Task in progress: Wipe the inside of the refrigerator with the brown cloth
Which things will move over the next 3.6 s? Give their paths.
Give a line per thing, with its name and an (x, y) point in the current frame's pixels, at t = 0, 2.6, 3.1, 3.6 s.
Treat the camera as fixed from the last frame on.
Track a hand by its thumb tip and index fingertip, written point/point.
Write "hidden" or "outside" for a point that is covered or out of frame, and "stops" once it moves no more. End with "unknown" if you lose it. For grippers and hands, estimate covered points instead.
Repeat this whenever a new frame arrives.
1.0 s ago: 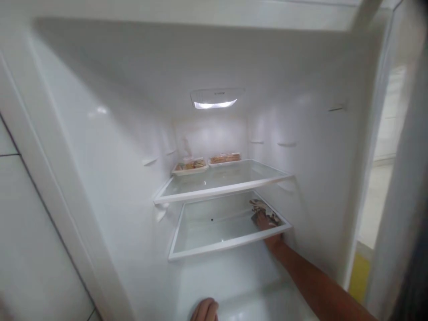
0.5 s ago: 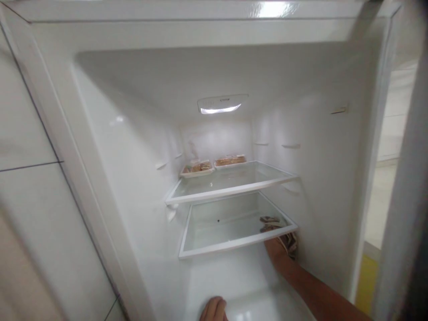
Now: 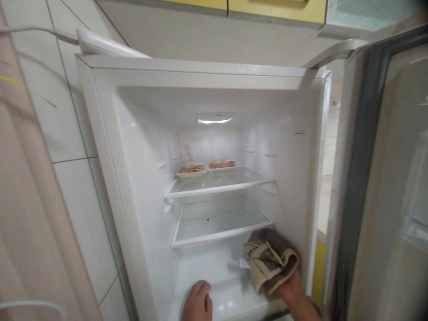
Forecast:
brown patterned cloth: (270, 259) (262, 238) (238, 221) (208, 234)
left hand: (205, 295)/(212, 287) (189, 239)/(191, 243) (189, 237)/(194, 235) (189, 237)/(192, 238)
right hand: (275, 248)/(266, 247) (266, 230)/(259, 221) (252, 217)/(245, 209) (219, 224)/(210, 222)

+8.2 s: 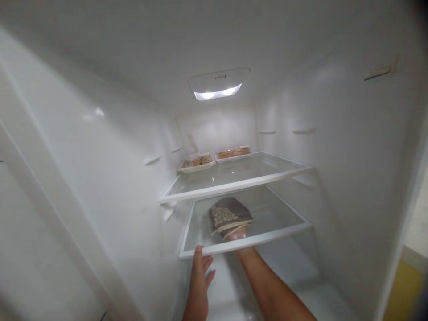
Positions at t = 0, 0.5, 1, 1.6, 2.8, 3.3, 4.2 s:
brown patterned cloth: hidden hidden (322, 223) (238, 219) (236, 200) (207, 225) (270, 201)
left hand: (195, 247)/(203, 247) (198, 246)/(201, 249) (198, 246)/(202, 250) (199, 245)/(203, 247) (199, 246)/(206, 245) (200, 249)/(202, 246) (203, 242)/(209, 237)

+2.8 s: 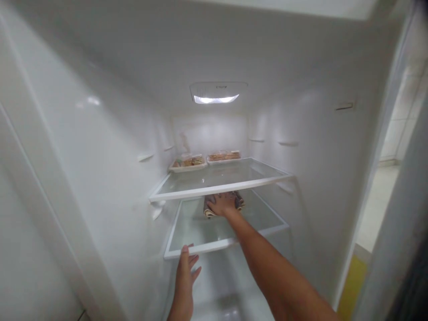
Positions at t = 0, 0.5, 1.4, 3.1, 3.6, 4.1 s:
brown patterned cloth: (223, 202) (195, 225) (255, 204) hidden hidden (261, 180)
left hand: (185, 247)/(192, 246) (186, 250)/(187, 248) (190, 243)/(195, 238) (191, 243)/(197, 243) stops
right hand: (208, 202)/(214, 195) (181, 243)/(180, 228) (244, 208)/(243, 202) unknown

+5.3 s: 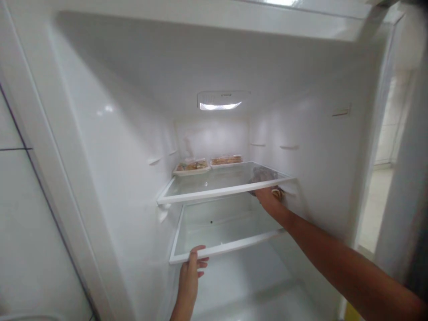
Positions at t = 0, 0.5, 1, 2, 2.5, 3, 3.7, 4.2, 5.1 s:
brown patterned cloth: hidden hidden (271, 198) (268, 191) (251, 184) (199, 187) (244, 181) (197, 202) (171, 225)
left hand: (193, 249)/(203, 248) (193, 250)/(204, 247) (194, 245)/(203, 260) (193, 244)/(205, 263) (193, 249)/(207, 253) (193, 248)/(208, 253) (194, 249)/(209, 252) (193, 247)/(207, 255) (185, 241)/(190, 224)

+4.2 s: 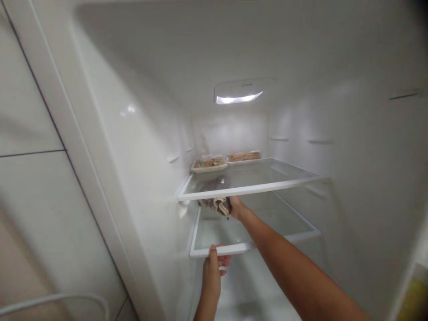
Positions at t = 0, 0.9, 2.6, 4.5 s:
brown patterned cloth: (215, 197) (191, 220) (194, 196) hidden
left hand: (212, 242)/(225, 249) (205, 235)/(209, 219) (209, 204)/(209, 197) unknown
right hand: (221, 191)/(214, 193) (214, 229)/(202, 212) (295, 253)/(282, 231) (291, 252)/(281, 231)

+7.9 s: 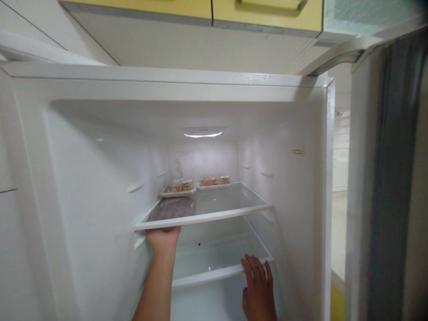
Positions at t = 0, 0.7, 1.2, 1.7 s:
brown patterned cloth: hidden (243, 208) (250, 224) (281, 223)
right hand: (248, 287)/(240, 262) (250, 278)/(241, 259) (273, 224)/(256, 213) (264, 241)/(267, 219)

